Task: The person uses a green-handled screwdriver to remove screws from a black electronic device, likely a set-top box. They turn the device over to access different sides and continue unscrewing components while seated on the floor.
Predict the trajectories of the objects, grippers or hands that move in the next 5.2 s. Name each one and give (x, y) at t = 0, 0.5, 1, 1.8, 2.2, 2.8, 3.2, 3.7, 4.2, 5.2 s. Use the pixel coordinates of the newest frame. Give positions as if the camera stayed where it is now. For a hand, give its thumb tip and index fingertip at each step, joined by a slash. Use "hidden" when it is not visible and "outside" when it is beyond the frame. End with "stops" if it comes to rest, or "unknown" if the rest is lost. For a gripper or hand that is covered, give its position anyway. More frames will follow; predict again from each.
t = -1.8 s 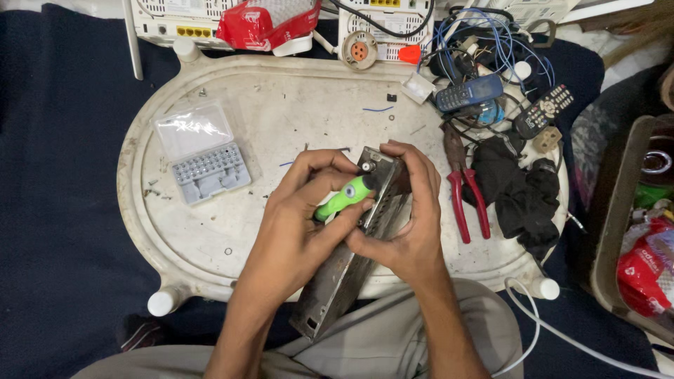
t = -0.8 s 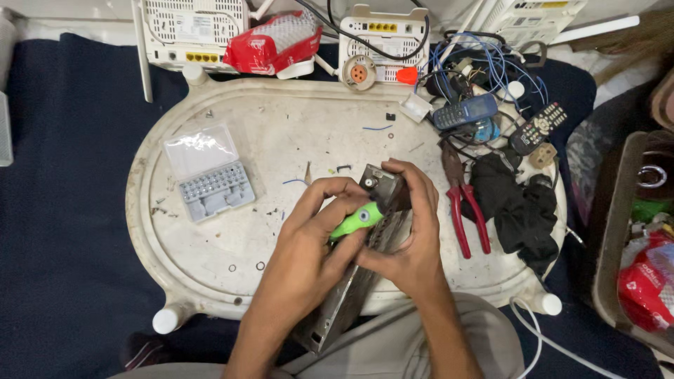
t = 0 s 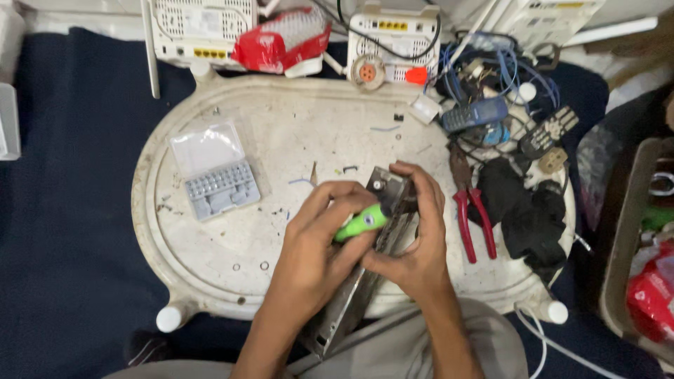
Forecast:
green-handled screwdriver: (351, 230) (355, 230) (350, 227) (358, 225) (359, 226) (354, 233) (352, 230) (346, 231) (320, 224) (332, 242)
left hand: (368, 236)/(370, 206) (374, 233)/(380, 205) (391, 231)/(389, 207) (392, 231)/(386, 210) (390, 234)/(387, 206) (373, 245)/(382, 212) (386, 240)/(383, 215) (376, 237)/(377, 214) (343, 234)/(347, 198) (364, 246)/(344, 222)

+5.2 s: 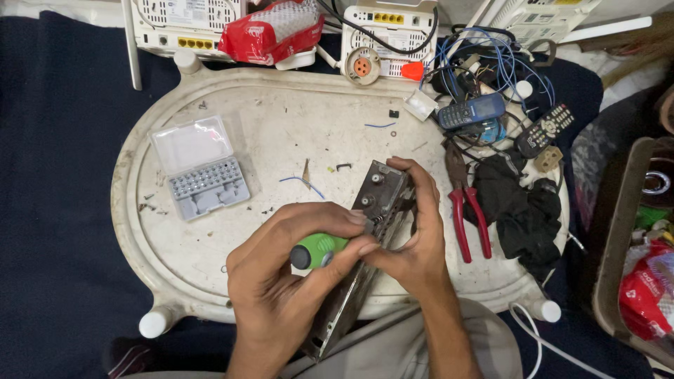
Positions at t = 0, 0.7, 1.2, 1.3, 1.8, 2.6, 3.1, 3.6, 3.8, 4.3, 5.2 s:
green-handled screwdriver: (332, 245) (330, 244) (329, 240) (328, 239) (342, 226) (303, 189) (301, 180) (366, 199) (371, 200) (387, 210) (375, 203)
black metal set-top box: (360, 267) (359, 269) (358, 269) (357, 268) (359, 267) (372, 245) (363, 248) (363, 257) (361, 259) (359, 269) (356, 271)
left hand: (366, 250)/(345, 224) (363, 246)/(346, 220) (361, 243)/(341, 218) (359, 242)/(339, 217) (363, 237)/(348, 204) (304, 195)/(296, 186) (306, 183)/(296, 180) (382, 208)/(378, 190) (384, 211)/(379, 185) (383, 227)/(384, 202) (384, 215)/(372, 189)
right hand: (357, 246)/(404, 160) (360, 247)/(398, 163) (361, 247)/(399, 164) (362, 246)/(402, 164) (360, 238)/(404, 162) (380, 209)/(407, 161) (370, 213)/(394, 161) (370, 227)/(396, 162) (364, 230)/(392, 162) (355, 241)/(392, 173) (353, 237)/(390, 170)

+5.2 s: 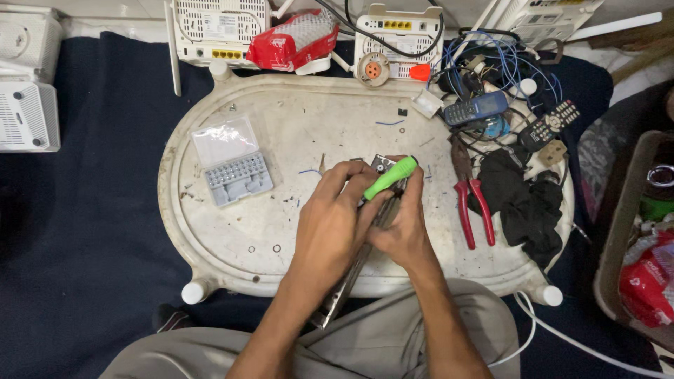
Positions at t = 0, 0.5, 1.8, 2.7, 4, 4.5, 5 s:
green-handled screwdriver: (376, 187) (372, 187) (380, 193) (378, 198) (350, 159) (323, 154) (359, 167)
left hand: (384, 198)/(373, 175) (381, 202)/(373, 183) (384, 205)/(382, 187) (384, 208)/(383, 190) (354, 173)/(367, 170) (339, 166)/(336, 143) (371, 184)/(371, 162)
right hand: (359, 221)/(393, 159) (350, 228)/(388, 164) (391, 211)/(395, 196) (395, 210)/(397, 190) (389, 214)/(392, 195) (387, 218)/(392, 195) (384, 218)/(389, 195)

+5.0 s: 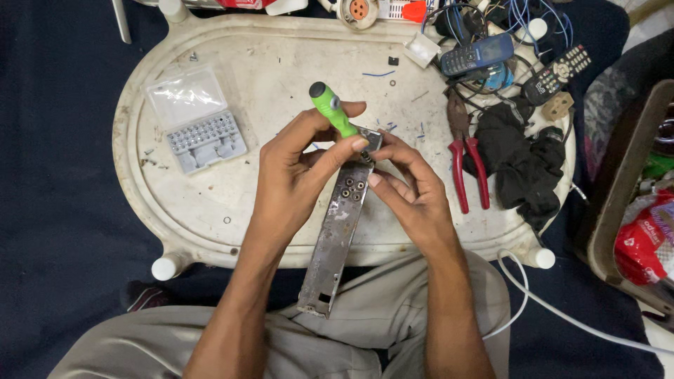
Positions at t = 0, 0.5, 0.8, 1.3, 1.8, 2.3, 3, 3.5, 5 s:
green-handled screwdriver: (343, 124) (343, 124) (344, 124) (362, 133) (378, 140) (371, 139) (368, 137) (348, 127) (338, 127)
left hand: (358, 144)/(358, 117) (359, 143)/(359, 113) (361, 145)/(359, 113) (373, 151)/(375, 111) (385, 159)/(381, 110) (369, 158)/(374, 109) (364, 160)/(378, 91) (367, 136)/(355, 83) (347, 125)/(324, 81)
right hand: (372, 182)/(378, 156) (371, 183)/(375, 159) (372, 184)/(375, 160) (374, 181)/(374, 158) (377, 177)/(380, 148) (378, 174)/(374, 155) (379, 173)/(372, 153) (383, 172)/(371, 150) (375, 172)/(366, 155)

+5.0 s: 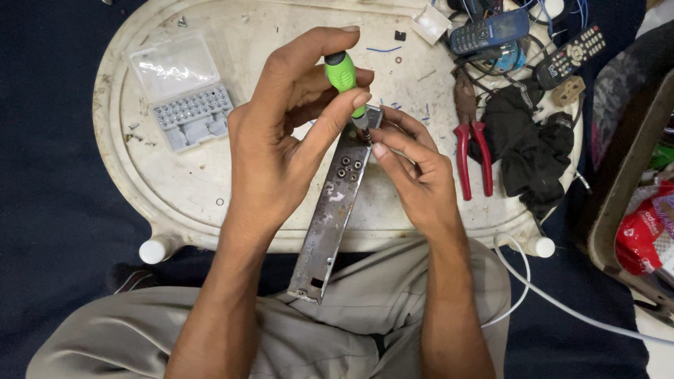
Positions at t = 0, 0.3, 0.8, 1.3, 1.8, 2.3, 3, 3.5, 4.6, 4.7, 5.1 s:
green-handled screwdriver: (352, 97) (350, 93) (385, 108) (377, 106) (401, 123) (397, 105) (401, 124) (407, 128) hidden hidden (401, 116)
black metal set-top box: (335, 205) (337, 206) (331, 223) (339, 213) (337, 229) (343, 214) (341, 224) (337, 232) (326, 254) (323, 254) (349, 214)
left hand: (361, 96)/(339, 41) (362, 97)/(340, 36) (380, 130)/(399, 68) (373, 103)/(381, 60) (415, 127)/(424, 76) (413, 119)/(411, 77) (416, 137)/(399, 96) (419, 137)/(430, 101) (432, 152)/(463, 109) (434, 154)/(467, 112) (418, 122)/(412, 83)
right hand: (380, 151)/(371, 132) (381, 149)/(373, 131) (378, 154)/(376, 128) (381, 152)/(378, 133) (379, 154)/(384, 134) (388, 150)/(384, 124) (387, 154)/(383, 137) (395, 154)/(391, 136) (390, 156)/(390, 127) (387, 152)/(390, 127) (387, 151)/(387, 124)

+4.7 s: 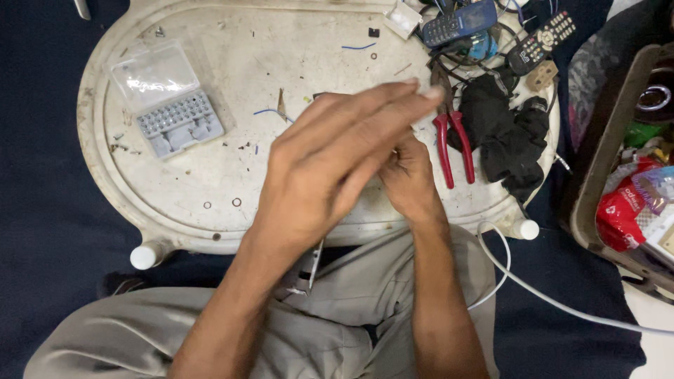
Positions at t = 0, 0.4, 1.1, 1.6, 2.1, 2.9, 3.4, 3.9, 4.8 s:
green-handled screwdriver: hidden (358, 108) (422, 131) (227, 78) (252, 154) (236, 145) (238, 144) (242, 158) (241, 142)
black metal set-top box: (311, 253) (332, 211) (298, 170) (308, 201) (336, 211) (363, 152) (350, 151) (347, 142) (345, 139)
left hand: (393, 143)/(416, 99) (376, 113)/(362, 76) (421, 159)/(444, 124) (198, 68)/(158, 29) (275, 161)/(262, 149) (246, 143)/(236, 137) (255, 142)/(248, 145) (255, 155)/(242, 168) (252, 144)/(238, 145)
right hand: (366, 149)/(368, 124) (365, 147)/(362, 121) (349, 156)/(345, 131) (328, 160)/(328, 123) (349, 149)/(354, 124) (441, 116)/(453, 114) (407, 119)/(421, 112) (397, 111)/(421, 98) (399, 111)/(427, 96)

